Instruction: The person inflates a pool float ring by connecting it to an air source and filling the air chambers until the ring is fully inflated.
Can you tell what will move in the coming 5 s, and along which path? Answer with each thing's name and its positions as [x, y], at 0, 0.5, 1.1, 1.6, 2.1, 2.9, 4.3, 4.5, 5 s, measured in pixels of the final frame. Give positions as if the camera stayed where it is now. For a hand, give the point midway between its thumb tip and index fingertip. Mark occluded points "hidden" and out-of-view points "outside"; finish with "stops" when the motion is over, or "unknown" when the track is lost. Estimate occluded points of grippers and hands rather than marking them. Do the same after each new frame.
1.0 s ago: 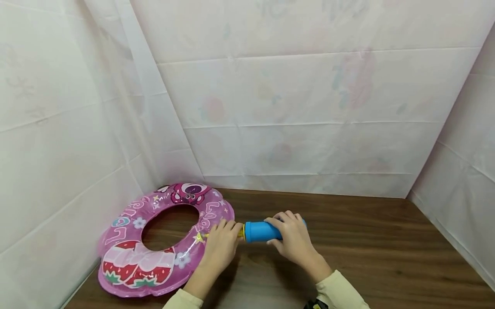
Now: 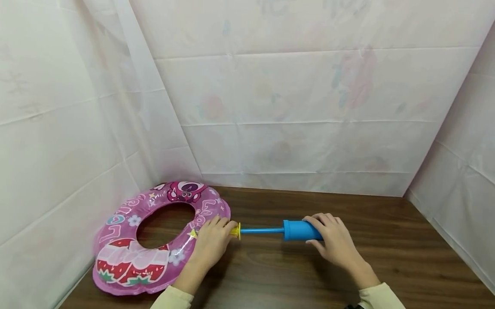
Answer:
blue and yellow hand pump: [283, 230] [283, 229] [263, 230] [248, 229] [250, 231] [275, 233] [270, 233] [264, 234] [249, 234]
right hand: [298, 231] [298, 229] [270, 230] [255, 230] [259, 233] [294, 236] [284, 235] [277, 236] [260, 237]

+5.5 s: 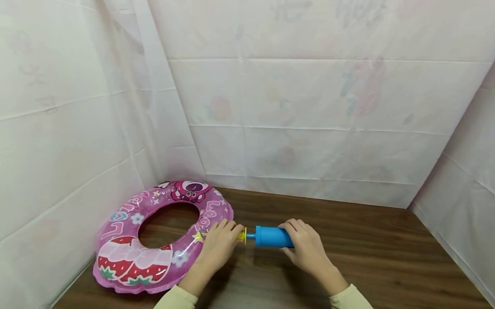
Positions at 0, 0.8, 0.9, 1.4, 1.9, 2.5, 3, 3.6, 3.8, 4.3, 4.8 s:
blue and yellow hand pump: [261, 236] [291, 235] [291, 236] [283, 239] [267, 234] [255, 232] [273, 237] [297, 238] [296, 237] [286, 239] [270, 233]
right hand: [273, 240] [310, 239] [311, 239] [299, 243] [279, 238] [266, 234] [286, 241] [317, 242] [316, 241] [303, 243] [282, 236]

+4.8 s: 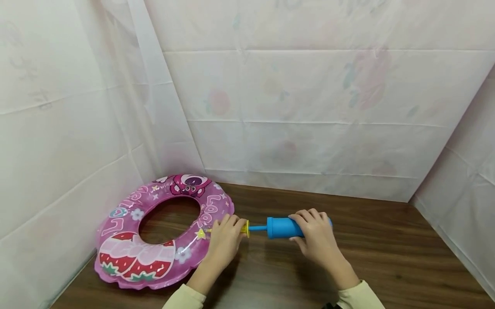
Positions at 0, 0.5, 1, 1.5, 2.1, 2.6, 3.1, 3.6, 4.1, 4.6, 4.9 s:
blue and yellow hand pump: [271, 227] [256, 228] [259, 232] [279, 229] [299, 231] [294, 231] [280, 228] [265, 227] [258, 228] [263, 229] [275, 228]
right hand: [283, 230] [266, 230] [269, 233] [294, 230] [319, 233] [312, 234] [294, 230] [273, 229] [266, 229] [273, 231] [286, 230]

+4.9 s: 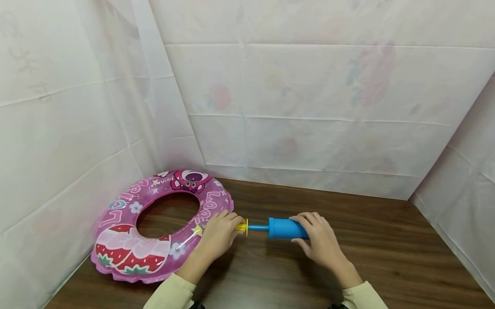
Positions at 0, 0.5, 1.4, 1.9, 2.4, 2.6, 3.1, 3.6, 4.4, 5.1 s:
blue and yellow hand pump: [273, 228] [292, 232] [284, 236] [268, 229] [256, 226] [257, 226] [274, 225] [293, 229] [294, 234] [273, 233]
right hand: [284, 231] [310, 235] [298, 241] [278, 234] [264, 227] [266, 227] [287, 227] [312, 231] [311, 238] [285, 236]

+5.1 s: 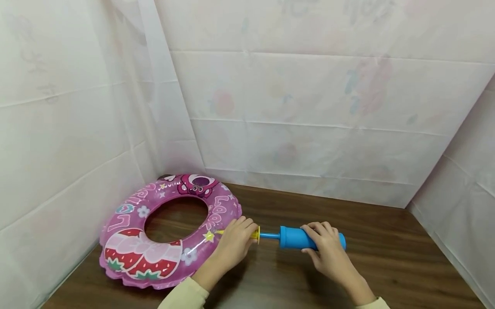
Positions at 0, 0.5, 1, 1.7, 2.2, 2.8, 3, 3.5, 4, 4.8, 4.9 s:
blue and yellow hand pump: [284, 238] [265, 242] [266, 238] [262, 240] [261, 242] [262, 241] [263, 239] [268, 225] [268, 223] [268, 212] [273, 211]
left hand: [252, 236] [252, 238] [244, 238] [206, 240] [209, 237] stops
right hand: [295, 241] [277, 243] [277, 240] [276, 244] [268, 243] [232, 239] [232, 238] [235, 232] [235, 230] [247, 210] [250, 211]

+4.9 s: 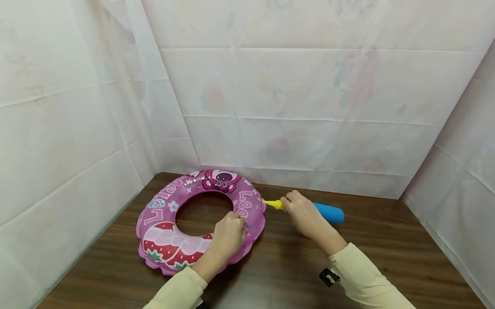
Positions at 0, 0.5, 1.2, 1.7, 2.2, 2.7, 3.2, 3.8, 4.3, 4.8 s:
blue and yellow hand pump: [304, 209] [311, 207] [310, 200] stops
right hand: [277, 208] [285, 205] [282, 200] [282, 200] [281, 203] [266, 216] [251, 228] [248, 227] [249, 226] [245, 222]

